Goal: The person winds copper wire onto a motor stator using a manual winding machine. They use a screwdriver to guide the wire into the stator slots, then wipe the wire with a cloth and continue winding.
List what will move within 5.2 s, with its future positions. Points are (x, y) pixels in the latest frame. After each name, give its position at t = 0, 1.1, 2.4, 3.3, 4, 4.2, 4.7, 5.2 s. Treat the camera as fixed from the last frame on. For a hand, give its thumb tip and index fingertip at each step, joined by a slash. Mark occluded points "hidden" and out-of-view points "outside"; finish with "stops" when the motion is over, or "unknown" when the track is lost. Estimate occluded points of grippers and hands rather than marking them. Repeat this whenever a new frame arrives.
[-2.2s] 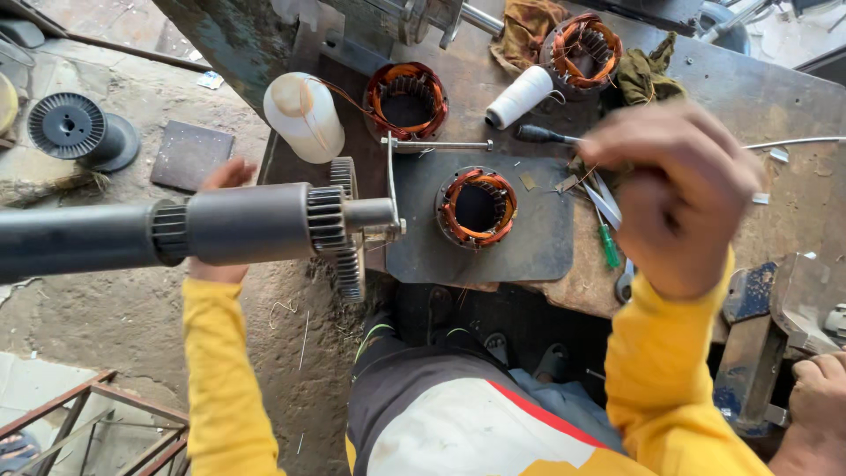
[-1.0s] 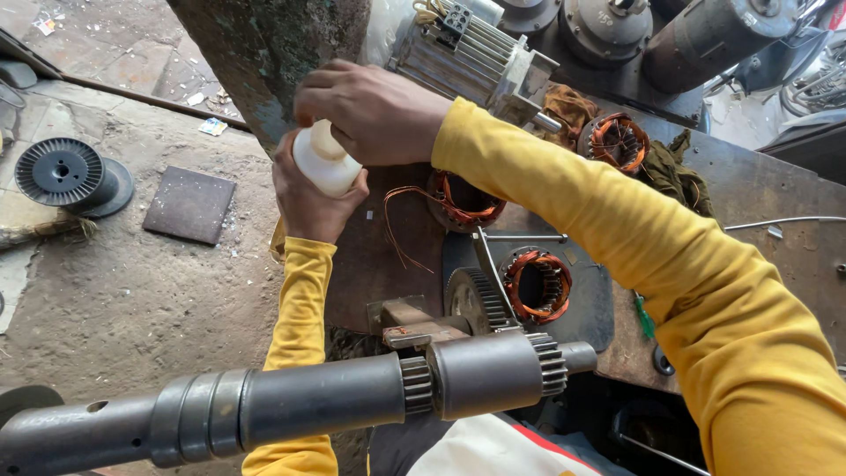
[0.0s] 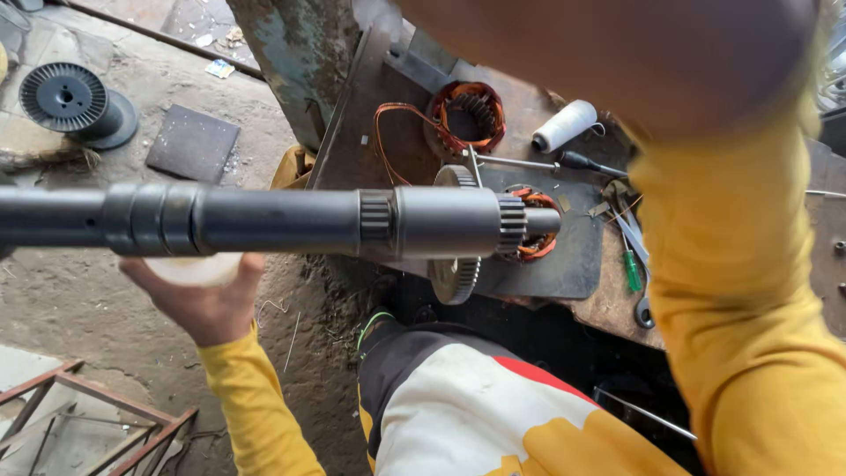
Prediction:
white plastic bottle: (194, 268) (559, 325) (495, 360) outside (237, 344) (265, 275) (346, 136) hidden
small white bottle cap: hidden (572, 316) (564, 252) stops
green-handled screwdriver: (629, 260) (629, 260) (792, 382) outside (400, 408) (459, 402) (567, 459) (606, 415)
left hand: (253, 238)/(156, 227) (522, 353)/(506, 288) (488, 375)/(456, 320) (300, 439)/(200, 451) (279, 369)/(247, 278) (294, 309)/(267, 224) (367, 190)/(340, 126) (316, 176)/(314, 169)
right hand: (383, 98)/(324, 13) (568, 359)/(562, 325) outside/(839, 398) outside (443, 444)/(460, 409) (508, 450)/(511, 414) outside (641, 458)/(637, 434)

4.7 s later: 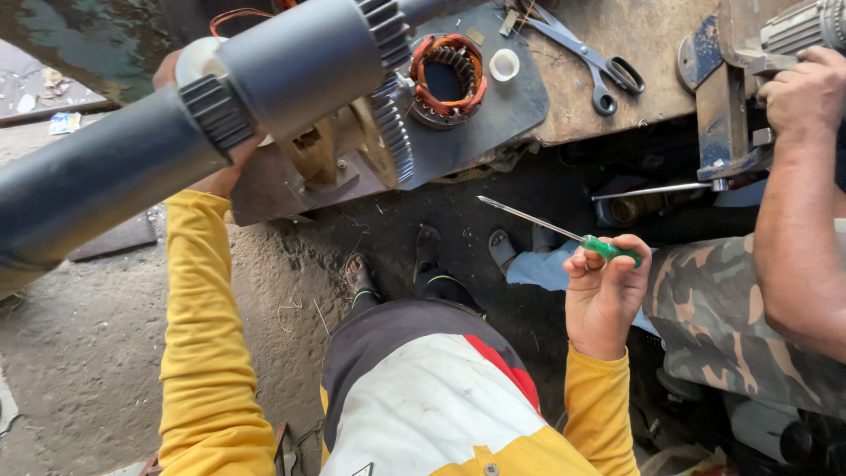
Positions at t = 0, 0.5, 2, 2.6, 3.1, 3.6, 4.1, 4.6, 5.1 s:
green-handled screwdriver: (579, 239) (601, 188) (528, 162) (536, 166) (527, 151) (528, 158) (533, 162) (558, 181) (485, 196)
thin copper lead wire: hidden hidden (355, 154) (355, 154) (355, 154) (355, 154) (355, 154) (359, 169) (363, 184)
left hand: (271, 114)/(195, 60) (228, 137)/(221, 131) (467, 202)/(464, 204) (465, 206)/(464, 210) (467, 208)/(465, 212) (466, 208)/(465, 212) (458, 214)/(453, 213) (376, 196)/(362, 175) (356, 185)/(354, 174)
right hand: (628, 265)/(615, 246) (645, 203)/(635, 188) (545, 170)/(535, 153) (550, 172)/(540, 157) (543, 158)/(533, 141) (543, 165)/(532, 149) (551, 170)/(541, 155) (572, 193)/(567, 175) (497, 214)/(498, 194)

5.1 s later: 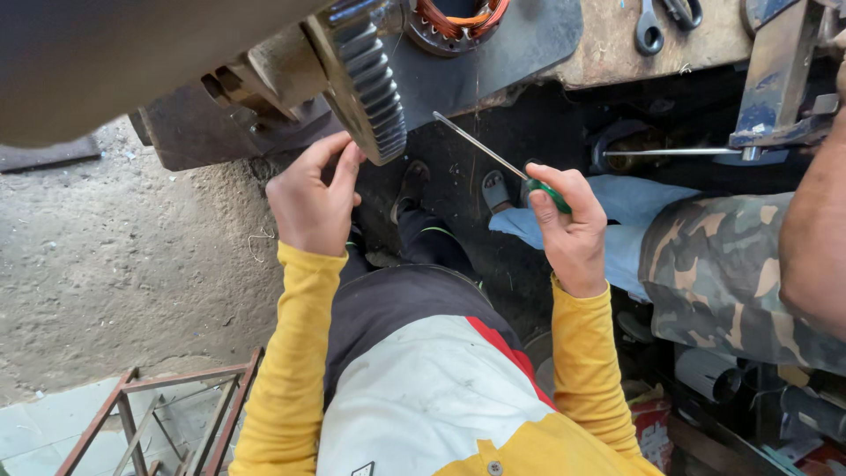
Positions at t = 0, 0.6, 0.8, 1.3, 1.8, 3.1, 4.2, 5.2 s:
green-handled screwdriver: (516, 172) (474, 143) (466, 167) (459, 152) (469, 117) (460, 163) (672, 128) outside
thin copper lead wire: (362, 143) (360, 176) (354, 175) (350, 176) (351, 173) (352, 174) hidden hidden
left hand: (355, 148)/(352, 131) (354, 191)/(351, 175) (349, 197)/(347, 183) (343, 208)/(339, 194) (343, 213)/(338, 199) (341, 219)/(339, 205) (413, 269)/(394, 250) (532, 8)/outside
right hand: (527, 194)/(531, 169) (489, 159)/(488, 135) (483, 181)/(477, 156) (474, 165)/(472, 145) (483, 131)/(485, 115) (474, 177)/(475, 165) (669, 150)/(694, 137) (733, 0)/outside

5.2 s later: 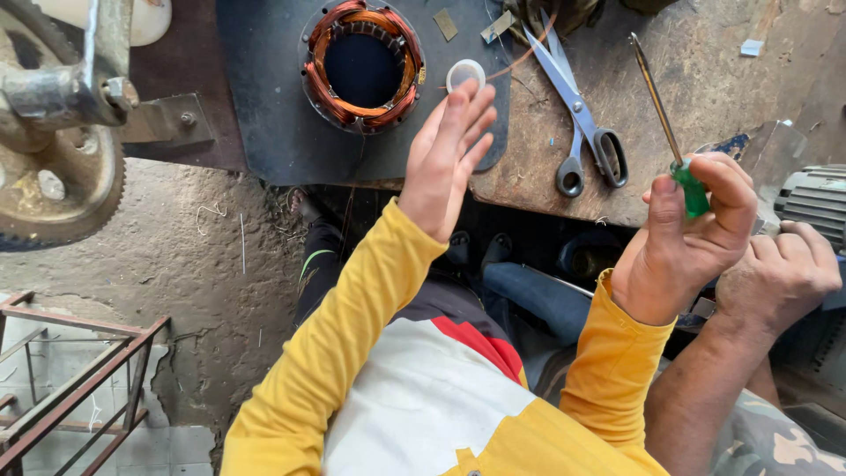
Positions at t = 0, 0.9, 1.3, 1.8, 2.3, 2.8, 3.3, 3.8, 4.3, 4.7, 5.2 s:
green-handled screwdriver: (673, 148) (477, 235) (466, 199) (466, 245) (458, 219) (471, 224) (471, 204) (465, 202) (463, 227) (447, 217) (450, 215)
thin copper lead wire: (516, 62) (384, 217) (376, 217) (375, 219) (374, 221) (372, 222) (370, 220) (370, 220) (369, 220) (364, 220) (363, 224)
left hand: (451, 102)/(475, 84) (379, 277)/(390, 271) (370, 288)/(379, 281) (366, 296)/(374, 288) (362, 298)/(369, 288) (357, 298)/(363, 290) (353, 300)/(361, 289) (352, 300)/(360, 290) (349, 297)/(356, 287) (343, 298)/(350, 285) (342, 298)/(348, 287)
right hand: (657, 180)/(699, 173) (492, 249)/(498, 226) (483, 214)/(488, 193) (480, 257)/(484, 233) (475, 227)/(477, 205) (486, 235)/(489, 213) (486, 215)/(491, 193) (481, 212)/(485, 193) (482, 238)/(481, 217) (470, 228)/(465, 211) (472, 228)/(468, 211)

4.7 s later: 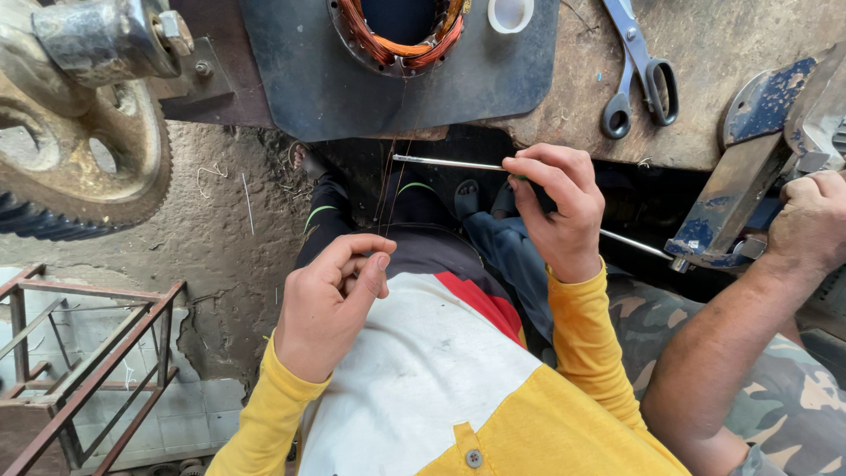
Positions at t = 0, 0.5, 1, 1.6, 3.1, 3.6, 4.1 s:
green-handled screwdriver: (489, 168) (492, 166) (493, 151) (474, 197) (505, 164) (530, 175) (397, 265)
thin copper lead wire: (402, 175) (401, 179) (403, 178) (403, 182) (403, 175) (411, 215) (411, 215)
left hand: (382, 262)/(386, 248) (381, 262)/(385, 249) (380, 265)/(386, 252) (382, 268)/(386, 252) (375, 266)/(379, 251) (240, 194)/(230, 175) (198, 137)/(145, 116)
right hand: (513, 179)/(513, 159) (515, 179)/(515, 160) (515, 165)/(516, 144) (503, 208)/(499, 189) (536, 173)/(529, 156) (557, 193)/(551, 182) (413, 305)/(409, 278)

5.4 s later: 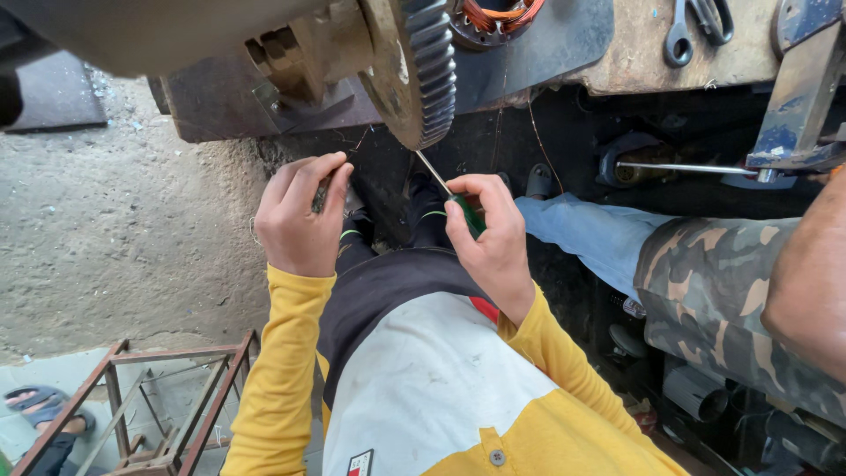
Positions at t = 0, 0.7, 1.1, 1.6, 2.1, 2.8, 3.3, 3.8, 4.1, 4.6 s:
green-handled screwdriver: (448, 193) (441, 183) (417, 169) (431, 164) (447, 180) (456, 158) (461, 171) (449, 173) (451, 170) (451, 192)
left hand: (345, 169)/(336, 158) (342, 182)/(330, 174) (341, 183)/(329, 173) (341, 184)/(329, 173) (340, 183)/(328, 173) (337, 187)/(327, 174) (337, 187)/(327, 174) (339, 190)/(327, 177) (337, 191)/(327, 178) (334, 196)/(324, 186)
right hand: (451, 204)/(455, 186) (445, 193)/(447, 177) (429, 188)/(425, 172) (435, 176)/(435, 157) (442, 192)/(455, 175) (452, 163)/(465, 152) (458, 179)/(471, 168) (450, 184)/(460, 173) (451, 180)/(463, 167) (454, 210)/(466, 196)

